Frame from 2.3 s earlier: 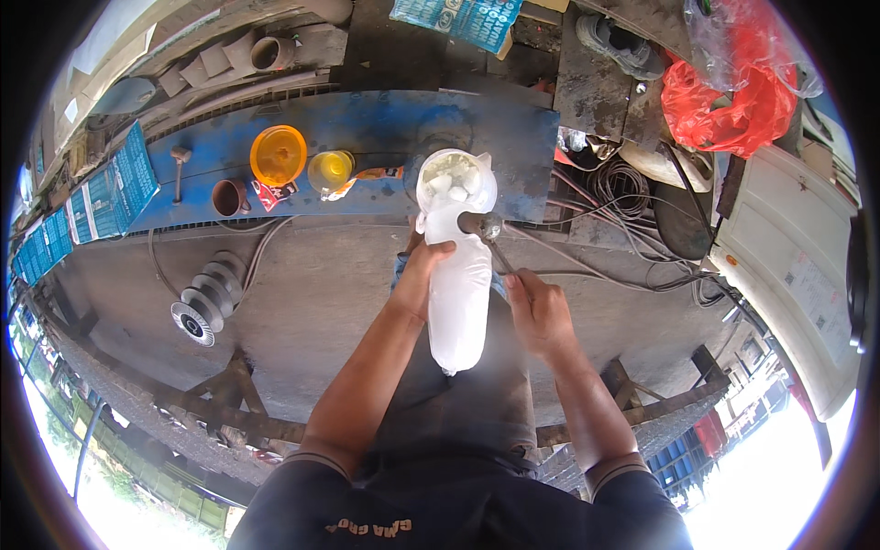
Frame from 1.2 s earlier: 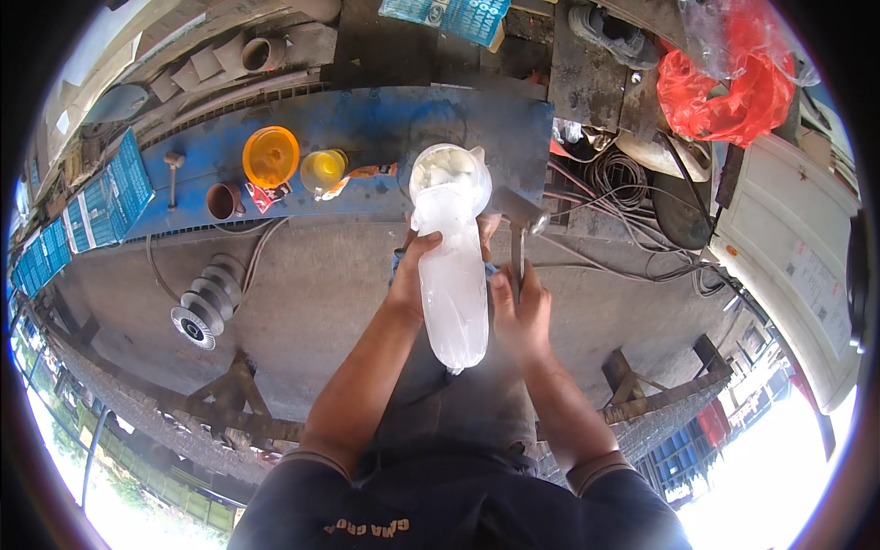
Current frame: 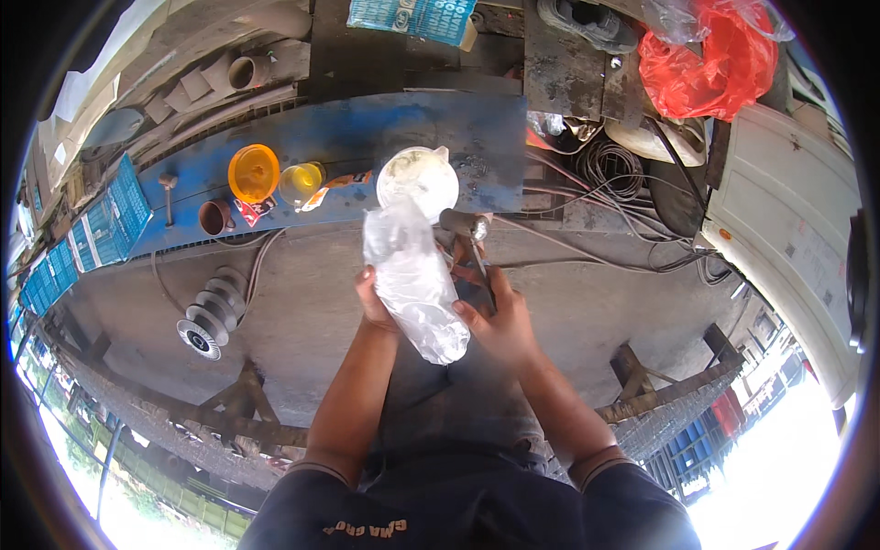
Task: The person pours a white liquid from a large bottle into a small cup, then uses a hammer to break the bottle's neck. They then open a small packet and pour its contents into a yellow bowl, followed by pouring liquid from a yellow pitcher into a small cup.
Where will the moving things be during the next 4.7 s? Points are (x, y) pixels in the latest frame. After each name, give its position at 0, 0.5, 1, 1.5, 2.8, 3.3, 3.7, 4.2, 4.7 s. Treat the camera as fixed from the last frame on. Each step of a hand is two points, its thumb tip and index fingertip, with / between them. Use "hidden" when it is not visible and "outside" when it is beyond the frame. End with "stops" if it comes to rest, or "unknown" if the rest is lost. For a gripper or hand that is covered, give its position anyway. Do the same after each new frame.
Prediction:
clear plastic bag of ice: (414, 285) (427, 283) (450, 285) (451, 286) (440, 270) (453, 258) (458, 261) (453, 259) (460, 288)
metal hammer: (472, 241) (469, 236) (472, 267) (553, 285) (489, 220) (487, 216) (485, 212) (487, 221) (525, 215)
left hand: (366, 264)/(416, 232) (386, 255)/(430, 231) (408, 224)/(451, 213) (416, 227)/(457, 214) (404, 207)/(443, 202) (427, 227)/(448, 216) (430, 239)/(431, 220) (424, 229)/(441, 216) (411, 283)/(461, 239)
right hand: (449, 310)/(475, 269) (444, 316)/(473, 275) (511, 319)/(509, 305) (518, 325)/(522, 313) (464, 300)/(486, 264) (465, 295)/(494, 252) (460, 283)/(482, 242) (459, 277)/(482, 235) (463, 308)/(471, 269)

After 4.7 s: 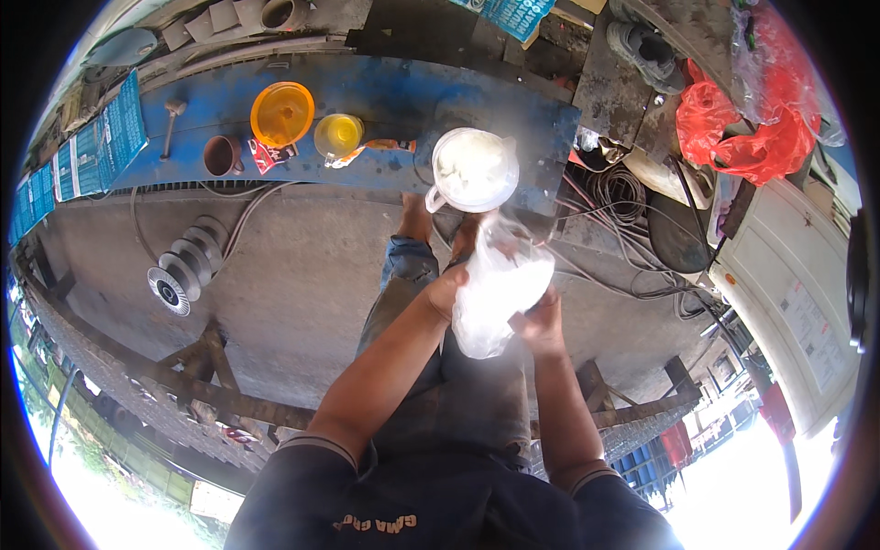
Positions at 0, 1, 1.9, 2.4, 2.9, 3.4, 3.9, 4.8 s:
clear plastic bag of ice: (498, 289) (695, 210) (522, 258) (518, 249) (583, 228) (777, 79) hidden hidden
metal hammer: (578, 229) (683, 242) (548, 219) (547, 216) (583, 260) (655, 224) (628, 238) (660, 198)
left hand: (454, 275)/(502, 239) (715, 242)/(730, 186) (505, 208)/(494, 196) (488, 203)/(496, 196) (599, 237)/(593, 225) unknown
right hand: (497, 310)/(509, 271) (658, 266)/(672, 218) (529, 279)/(538, 228) (522, 270)/(538, 231) (563, 284)/(560, 237) (638, 257)/(630, 248) (617, 270)/(609, 266) (650, 236)/(650, 227)

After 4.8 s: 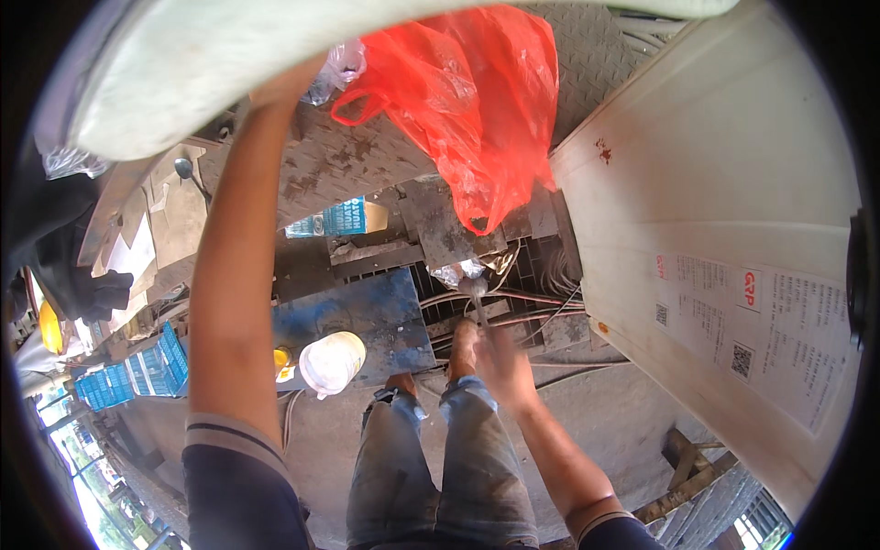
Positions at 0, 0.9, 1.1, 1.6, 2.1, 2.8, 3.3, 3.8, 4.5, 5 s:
clear plastic bag of ice: (341, 63) (324, 45) stops
orange drink sachet: (296, 363) (296, 363) (296, 363) (309, 417) (325, 467) outside outside outside outside outside
orange drink sachet: (285, 374) (285, 374) (285, 374) (285, 374) (318, 473) outside outside outside outside outside
left hand: (322, 34)/(294, 12) (375, 469)/(371, 461) (383, 508)/(380, 507) (324, 471)/(325, 466) (326, 458)/(331, 453) outside outside outside outside outside
right hand: (479, 347)/(487, 334) (465, 116)/(472, 90) (342, 345)/(341, 340) (316, 366)/(321, 356) (328, 482)/(328, 475) outside outside outside outside outside

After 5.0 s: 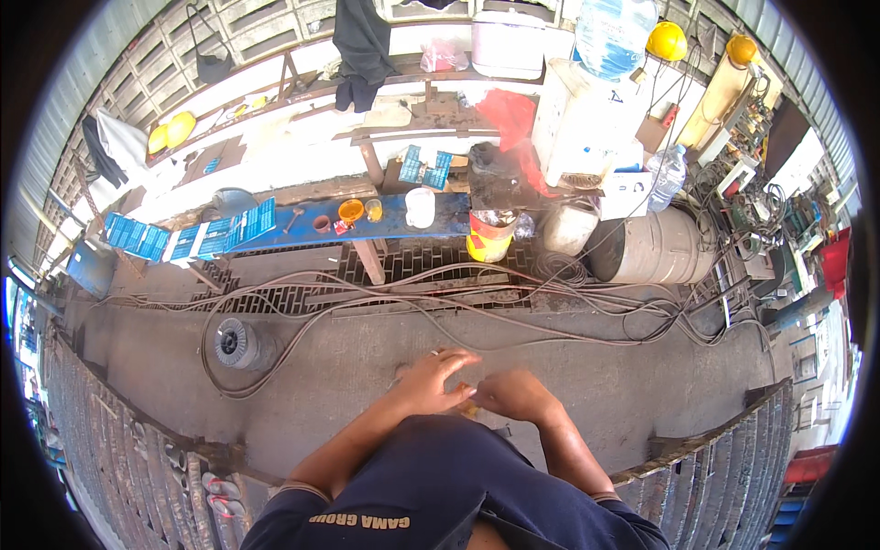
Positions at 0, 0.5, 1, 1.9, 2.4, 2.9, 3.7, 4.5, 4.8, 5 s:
orange drink sachet: (470, 410) (407, 217) (398, 139) (358, 158) (302, 191) (457, 270) (648, 319) (462, 188) (435, 184) (434, 187)
orange drink sachet: (470, 411) (411, 226) (395, 132) (357, 158) (305, 200) (453, 277) (639, 320) (463, 194) (436, 190) (434, 193)
torn orange sachet strip: hidden hidden hidden hidden hidden (345, 327) hidden (385, 228) (393, 227) (396, 215)
left hand: (471, 386)/(475, 365) (413, 235)/(414, 230) (397, 164)/(390, 162) (339, 104)/(336, 105) (341, 232)/(336, 218) (454, 278)/(461, 265) (717, 343)/(725, 331) (384, 228)/(381, 233) (392, 226)/(390, 231) (394, 226)/(391, 229)
right hand: (482, 396)/(489, 392) (426, 240)/(425, 233) (407, 161)/(399, 152) (356, 142)/(355, 132) (349, 235)/(339, 213) (469, 263)/(433, 282) (653, 320)/(645, 310) (473, 195)/(471, 194) (448, 190)/(448, 192) (444, 192)/(446, 194)

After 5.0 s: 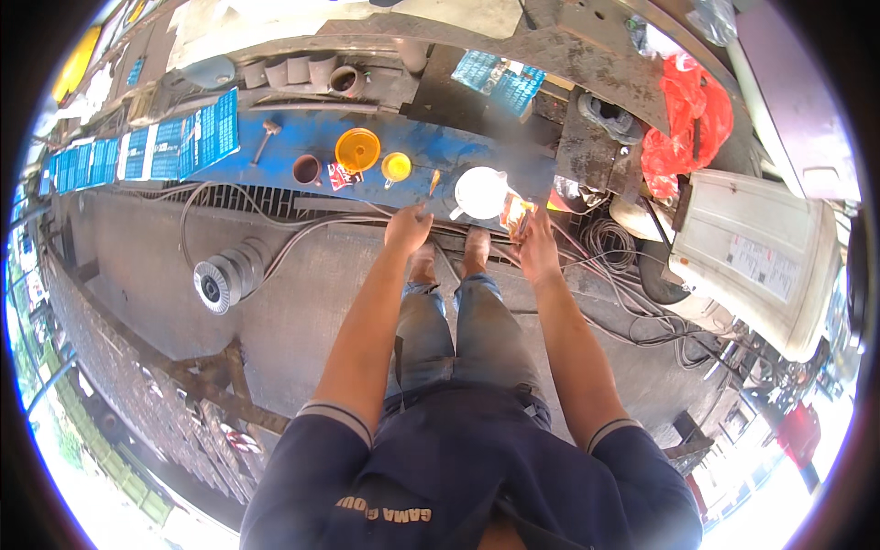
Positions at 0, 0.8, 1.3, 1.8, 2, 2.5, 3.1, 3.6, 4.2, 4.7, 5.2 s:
orange drink sachet: (517, 214) (485, 194) (486, 197) (491, 197) (493, 197) (487, 200) (493, 199) (496, 201) (493, 210) (624, 81) (625, 87)
orange drink sachet: (513, 214) (483, 196) (484, 199) (487, 197) (490, 197) (485, 199) (486, 194) (490, 199) (485, 196) (489, 4) outside
left hand: (428, 215)/(421, 207) (404, 351)/(399, 350) (484, 210)/(479, 194) (487, 204)/(483, 196) (483, 206)/(483, 196) (482, 210)/(481, 205) (479, 203)/(478, 203) (484, 203)/(482, 202) (480, 195)/(472, 196) (472, 42)/(442, 31) (395, 421)/(383, 415)
right hand: (529, 215)/(529, 205) (493, 204)/(485, 189) (498, 197)/(493, 186) (497, 205)/(496, 190) (500, 203)/(500, 191) (495, 210)/(494, 202) (497, 210)/(501, 208) (494, 211)/(501, 214) (485, 213)/(496, 214) (625, 95)/(627, 105) (518, 18)/(529, 21)

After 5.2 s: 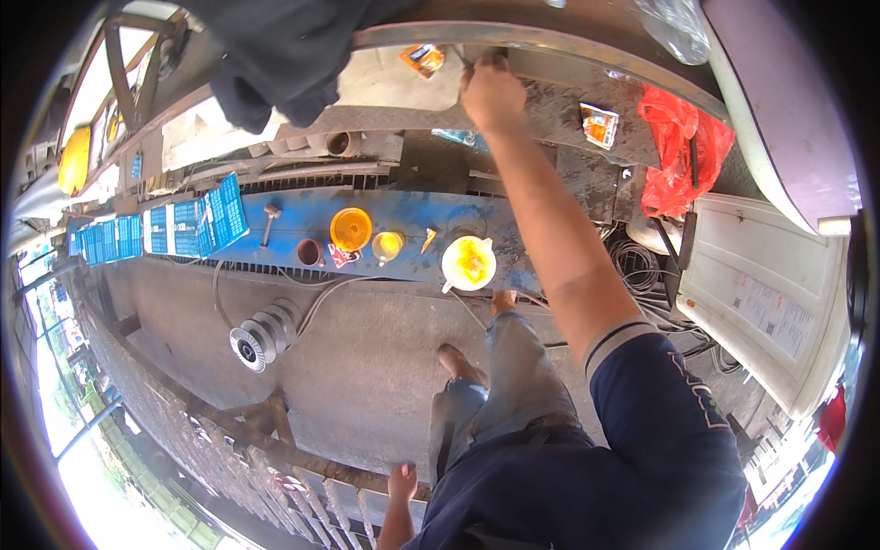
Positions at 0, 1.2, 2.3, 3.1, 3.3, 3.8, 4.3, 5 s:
metal spoon: (462, 60) (356, 447) (473, 281) (476, 264) (475, 250) (482, 256) (485, 259) (488, 262)
left hand: (417, 468)/(407, 463) (312, 338)/(314, 336) (410, 500)/(407, 494) (440, 526)/(434, 519) (452, 524)/(448, 517) (413, 499)/(410, 491) (319, 456)/(319, 450) (296, 431)/(297, 425)
right hand: (466, 72)/(480, 69) (413, 472)/(426, 471) (498, 277)/(504, 276) (494, 259)/(501, 256) (498, 249)/(500, 246) (502, 250)/(504, 246) (489, 261)/(493, 259) (502, 266)/(507, 267)

